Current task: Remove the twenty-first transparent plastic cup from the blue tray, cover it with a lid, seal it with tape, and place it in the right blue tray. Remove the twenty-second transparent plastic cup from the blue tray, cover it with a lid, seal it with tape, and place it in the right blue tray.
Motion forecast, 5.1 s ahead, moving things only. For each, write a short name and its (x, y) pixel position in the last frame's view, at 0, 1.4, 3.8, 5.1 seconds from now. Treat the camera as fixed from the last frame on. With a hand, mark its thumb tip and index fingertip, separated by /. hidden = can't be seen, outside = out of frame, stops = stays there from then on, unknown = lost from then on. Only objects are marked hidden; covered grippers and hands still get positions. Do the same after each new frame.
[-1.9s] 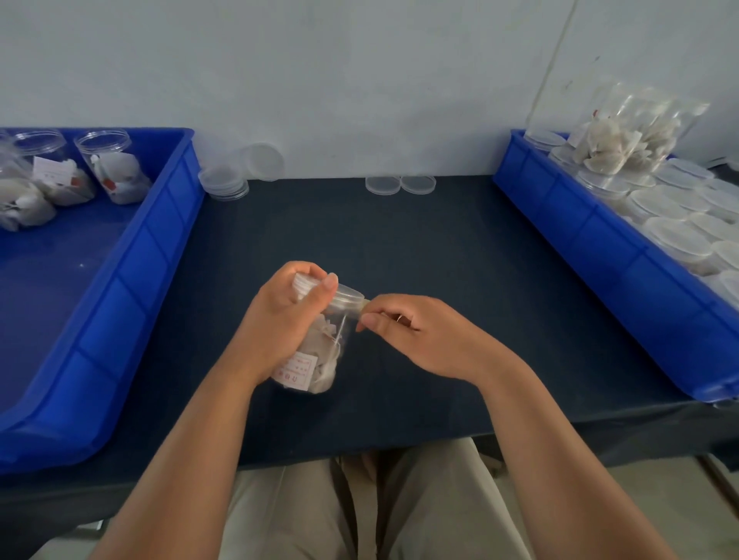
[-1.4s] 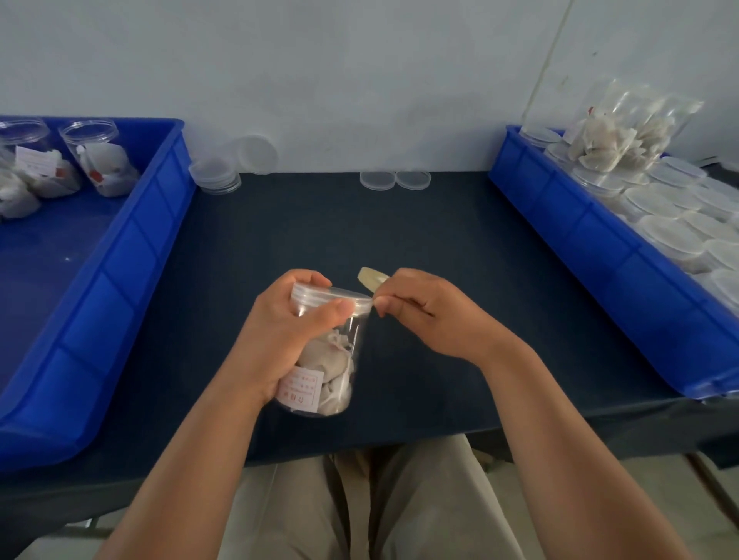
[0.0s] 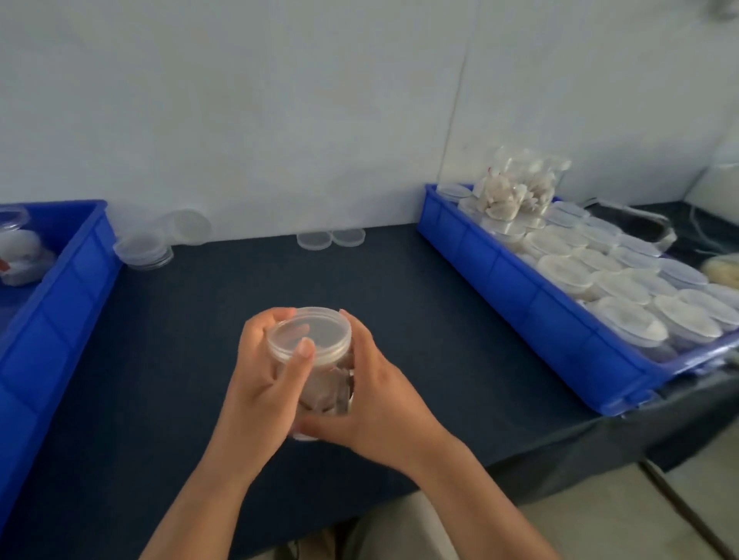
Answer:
clear plastic cup with sachets: (313, 372) (559, 198) hidden (557, 202)
clear plastic cup with sachets: (18, 246) hidden hidden (21, 285)
roll of yellowish tape: hidden (346, 343) hidden (328, 392)
left hand: (312, 348)/(293, 312) (494, 277)/(494, 280) unknown
right hand: (287, 430)/(331, 311) (531, 202)/(577, 204) unknown

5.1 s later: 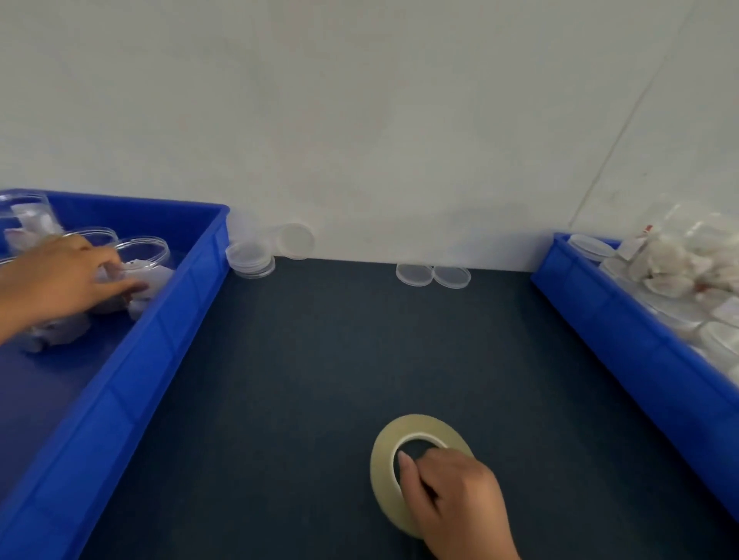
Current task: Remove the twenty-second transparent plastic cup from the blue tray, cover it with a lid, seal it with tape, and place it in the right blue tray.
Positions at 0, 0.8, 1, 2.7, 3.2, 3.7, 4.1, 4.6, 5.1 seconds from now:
clear plastic cup with sachets: (146, 275) (117, 251) (179, 220) hidden (366, 445) (368, 461) (366, 483) (366, 485) (390, 508)
clear plastic cup with sachets and white label: (97, 263) (66, 315) stops
clear plastic cup with sachets: (44, 318) (11, 364) stops
roll of yellowish tape: (423, 473) (423, 473) (422, 472) (435, 464) stops
clear round plastic lid: (248, 253) (248, 253) (248, 253) hidden (263, 363) (293, 373) (359, 428) (356, 430) (381, 475)
left hand: (133, 279)/(109, 276) (3, 183)/outside (161, 235)/(156, 228) unknown
right hand: (402, 454)/(432, 500) (411, 458)/(449, 511) (411, 460)/(447, 511) unknown

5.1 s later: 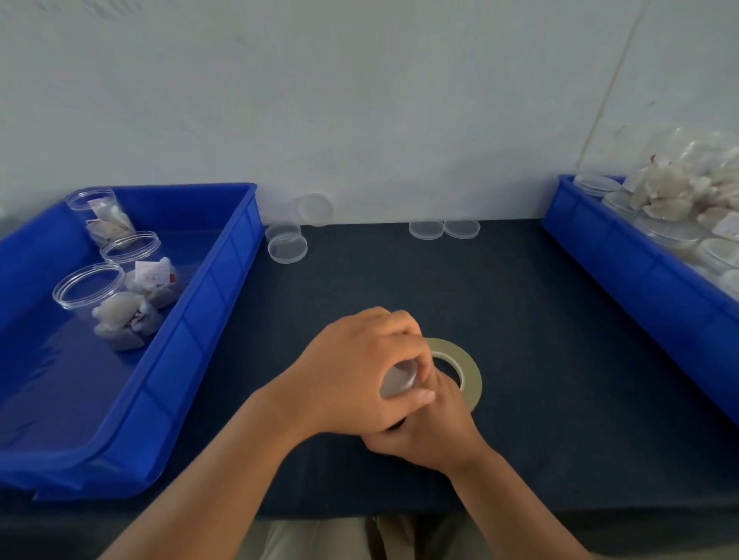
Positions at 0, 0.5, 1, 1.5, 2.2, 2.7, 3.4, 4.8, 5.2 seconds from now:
clear plastic cup with sachets: (396, 384) (392, 371) (402, 396) (410, 379) (405, 380) (396, 394) (395, 380) (344, 356) (344, 356)
roll of yellowish tape: (445, 375) (445, 375) (445, 375) (445, 375) (445, 375) (445, 375) (445, 375) (458, 355) (453, 366)
clear round plastic lid: (393, 372) (386, 357) (397, 380) (409, 365) (399, 362) (393, 374) (394, 362) (344, 342) (344, 342)
left hand: (439, 395)/(419, 379) (413, 377)/(395, 298) (445, 417)/(430, 377) (451, 353)/(422, 338) (469, 386)/(428, 327) (416, 375)/(426, 363) (426, 385)/(406, 331) (456, 388)/(435, 332) (432, 376)/(434, 370)
right hand: (360, 418)/(377, 357) (355, 409)/(388, 337) (364, 423)/(386, 354) (356, 402)/(377, 355) (365, 387)/(377, 356) (359, 411)/(386, 349) (355, 411)/(394, 341) (463, 395)/(455, 397) (457, 414)/(450, 409)

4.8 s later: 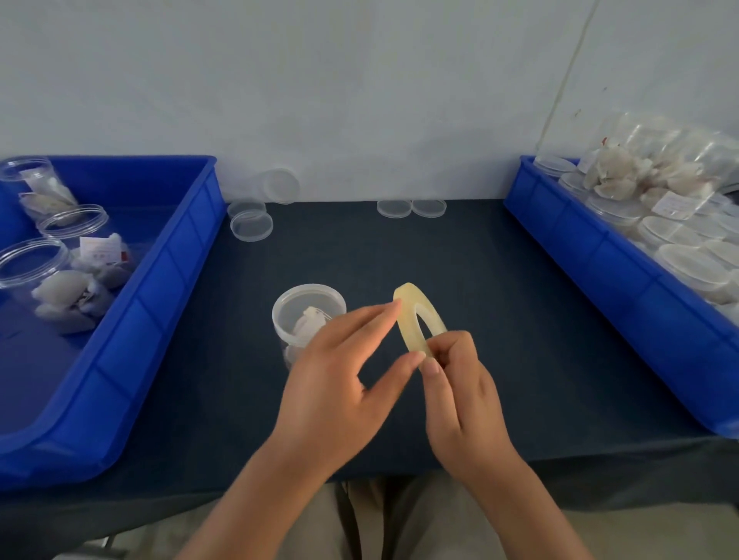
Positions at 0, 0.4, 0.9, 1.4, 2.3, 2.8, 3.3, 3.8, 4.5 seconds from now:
clear plastic cup with sachets: (309, 327) (309, 327) (309, 327) (309, 327) (322, 355) (324, 355) (322, 354) (310, 366) (320, 378)
roll of yellowish tape: (421, 326) (417, 336) (410, 354) (374, 365) (383, 356) (384, 345) (381, 341) (391, 343) hidden
clear round plastic lid: (309, 312) (309, 312) (309, 312) (309, 312) (323, 312) (327, 312) (325, 310) (318, 318) (331, 330)
left hand: (417, 353)/(399, 302) (395, 341)/(396, 335) (399, 372)/(382, 359) (361, 363)/(351, 364) (359, 343)/(314, 281) (353, 331)/(316, 285) (351, 327)/(317, 295) (320, 327)/(317, 312) (318, 327)/(311, 295)
right hand: (425, 360)/(418, 363) (419, 377)/(413, 374) (402, 377)/(394, 327) (385, 369)/(358, 359) (369, 332)/(356, 338) (367, 329)/(363, 335) (362, 328)/(358, 335) (371, 331)/(357, 319) (361, 341)/(357, 318)

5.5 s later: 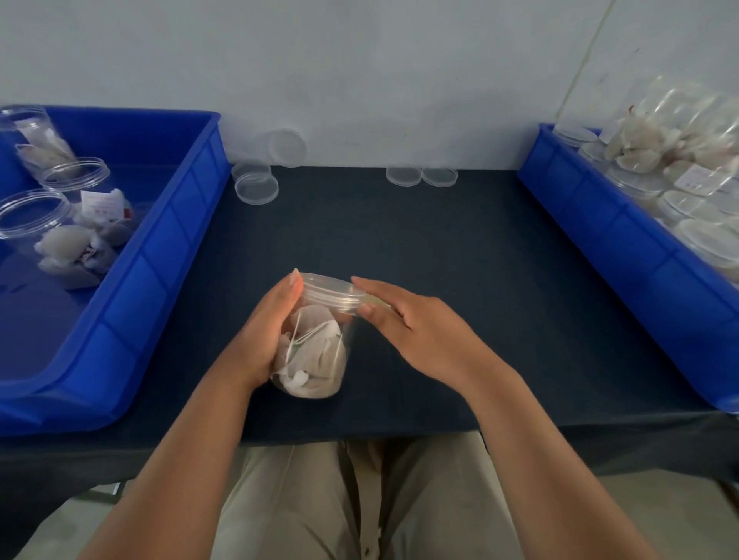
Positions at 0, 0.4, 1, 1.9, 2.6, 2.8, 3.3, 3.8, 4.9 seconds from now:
clear plastic cup with sachets: (316, 337) (327, 331) (319, 328) (318, 321) (311, 326) (321, 335) (324, 318) (316, 330) (317, 327)
roll of yellowish tape: (390, 311) (386, 312) (404, 316) (381, 324) (403, 307) (398, 310) (386, 317) (385, 314) (382, 313)
left hand: (304, 273)/(332, 296) (342, 284)/(315, 258) (323, 264)/(328, 276) (362, 303)/(315, 261) (310, 268)/(329, 264) (313, 268)/(348, 285) (378, 308)/(312, 254) (320, 275)/(326, 261) (329, 270)/(327, 264)
right hand: (363, 302)/(356, 273) (366, 301)/(364, 286) (389, 311)/(384, 284) (358, 315)/(358, 284) (388, 303)/(380, 274) (373, 306)/(363, 268) (366, 313)/(360, 283) (366, 316)/(360, 279) (365, 315)/(353, 322)

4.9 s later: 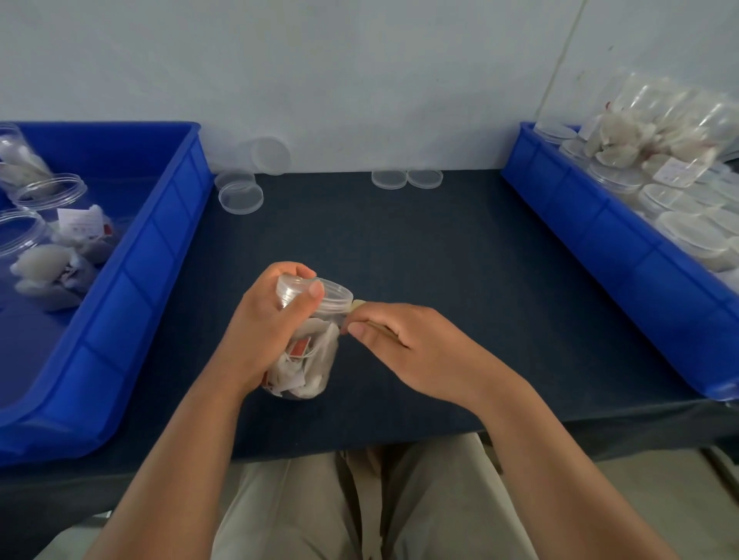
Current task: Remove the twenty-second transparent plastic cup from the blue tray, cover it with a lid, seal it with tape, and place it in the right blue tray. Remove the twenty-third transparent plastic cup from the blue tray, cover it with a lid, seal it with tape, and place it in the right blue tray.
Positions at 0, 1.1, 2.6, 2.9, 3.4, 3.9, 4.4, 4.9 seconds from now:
clear plastic cup with sachets: (306, 338) (300, 348) (326, 359) (330, 364) (332, 346) (374, 352) (643, 170) (697, 158)
roll of yellowish tape: (372, 320) (371, 288) (410, 308) stops
clear round plastic lid: (315, 292) (292, 300) (323, 305) (322, 306) (326, 295) (376, 315) (664, 133) (723, 122)
left hand: (315, 280)/(314, 274) (308, 317)/(289, 288) (343, 319)/(308, 270) (324, 311)/(330, 291) (327, 297)/(312, 262) (334, 284)/(362, 264) (613, 168)/(625, 148) (657, 208)/(685, 182)
right hand: (354, 324)/(344, 331) (366, 310)/(367, 323) (369, 301)/(354, 274) (364, 299)/(343, 265) (355, 305)/(351, 258) (345, 367)/(367, 279) (614, 158)/(666, 105) (675, 137)/outside

